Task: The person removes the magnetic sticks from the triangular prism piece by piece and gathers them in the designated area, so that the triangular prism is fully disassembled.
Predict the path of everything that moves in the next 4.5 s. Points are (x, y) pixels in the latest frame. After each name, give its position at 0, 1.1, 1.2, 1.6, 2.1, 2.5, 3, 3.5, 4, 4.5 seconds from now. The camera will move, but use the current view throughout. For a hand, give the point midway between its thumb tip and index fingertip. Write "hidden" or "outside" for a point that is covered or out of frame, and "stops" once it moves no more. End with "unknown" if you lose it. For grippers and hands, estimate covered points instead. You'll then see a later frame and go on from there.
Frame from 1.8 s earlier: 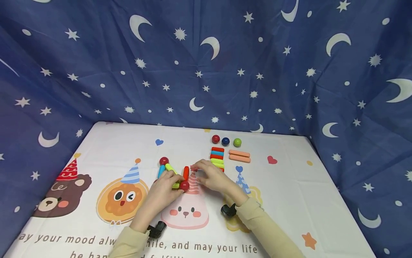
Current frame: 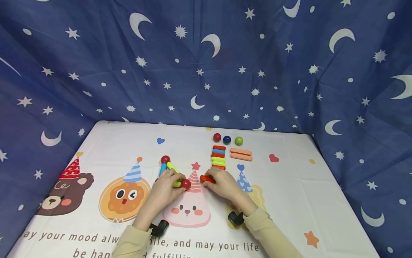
short red magnetic stick: (207, 179) (219, 174) stops
red magnetic ball: (186, 184) (186, 184) (186, 184) (186, 184) (186, 184) (186, 184) (187, 183) (187, 184) (195, 184) (223, 164)
left hand: (185, 185) (185, 184) (184, 185) (178, 184) (175, 183) (177, 184) (178, 184) (176, 184) stops
right hand: (203, 181) (221, 175) (221, 174) (222, 173) (213, 174) (190, 182) (180, 185) (182, 186) (189, 186) (219, 164)

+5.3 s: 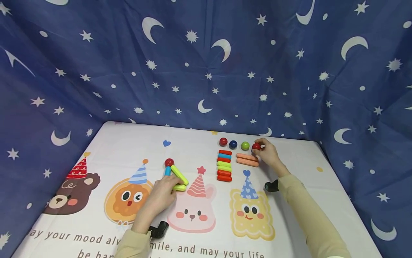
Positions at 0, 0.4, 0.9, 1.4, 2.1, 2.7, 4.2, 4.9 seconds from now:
short yellow-green magnetic stick: (180, 188) (180, 188) (180, 188) (180, 188) (180, 188) (180, 188) (186, 187) (224, 181)
left hand: (178, 187) (178, 187) (179, 188) (177, 186) (171, 184) stops
right hand: (254, 146) (253, 147) (254, 147) (259, 147) (232, 159) (186, 187) (179, 187) (221, 182)

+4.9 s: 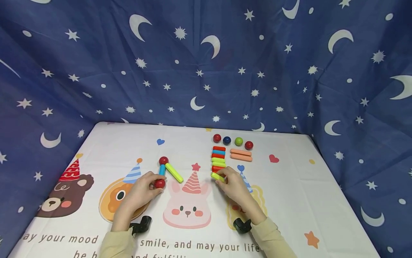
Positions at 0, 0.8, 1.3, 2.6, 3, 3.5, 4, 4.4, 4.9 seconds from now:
long yellow-green magnetic stick: (174, 173) (174, 173) (174, 173) (172, 170) (172, 169) (174, 171) (196, 171) (225, 164) (239, 161)
left hand: (164, 184) (164, 184) (163, 180) (164, 158) stops
right hand: (215, 178) (221, 180) (220, 177) (169, 168) (168, 168) (171, 170) (192, 168) (221, 162) (237, 161)

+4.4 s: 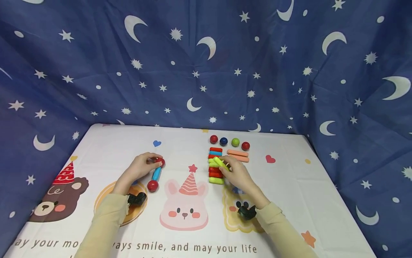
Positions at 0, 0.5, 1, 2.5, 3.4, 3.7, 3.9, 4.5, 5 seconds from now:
long yellow-green magnetic stick: (221, 165) (236, 162) (234, 162) (239, 163) stops
red magnetic ball: (160, 163) (160, 162) (160, 162) (163, 164) (164, 163) (165, 163) (168, 160) (206, 151) (245, 145)
left hand: (161, 160) (161, 160) (161, 160) (158, 172) (159, 174) stops
right hand: (218, 163) (234, 162) (237, 162) (198, 158) (161, 164) (163, 164) (165, 161) (204, 150) (243, 144)

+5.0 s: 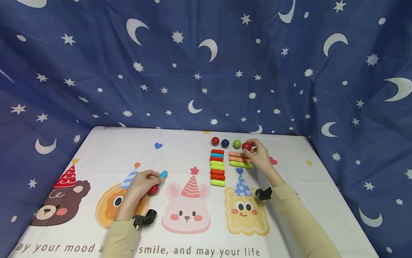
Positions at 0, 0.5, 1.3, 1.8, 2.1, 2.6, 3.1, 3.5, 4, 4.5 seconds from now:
red magnetic ball: (247, 147) (256, 148) stops
short blue magnetic stick: (163, 176) (162, 176) (162, 176) (162, 176) (165, 177) (164, 180) (166, 183) (169, 182) (174, 181) (195, 183)
red magnetic ball: (153, 189) (153, 189) (153, 189) (152, 189) (153, 190) (151, 191) (153, 188) (155, 186) (156, 186) (164, 175)
left hand: (161, 178) (161, 178) (161, 178) (161, 178) (164, 179) (162, 181) (157, 188) (157, 187) (157, 186) (165, 174)
right hand: (245, 146) (255, 146) (258, 148) (259, 147) (224, 156) (171, 177) (164, 182) (165, 182) (171, 180) (194, 183)

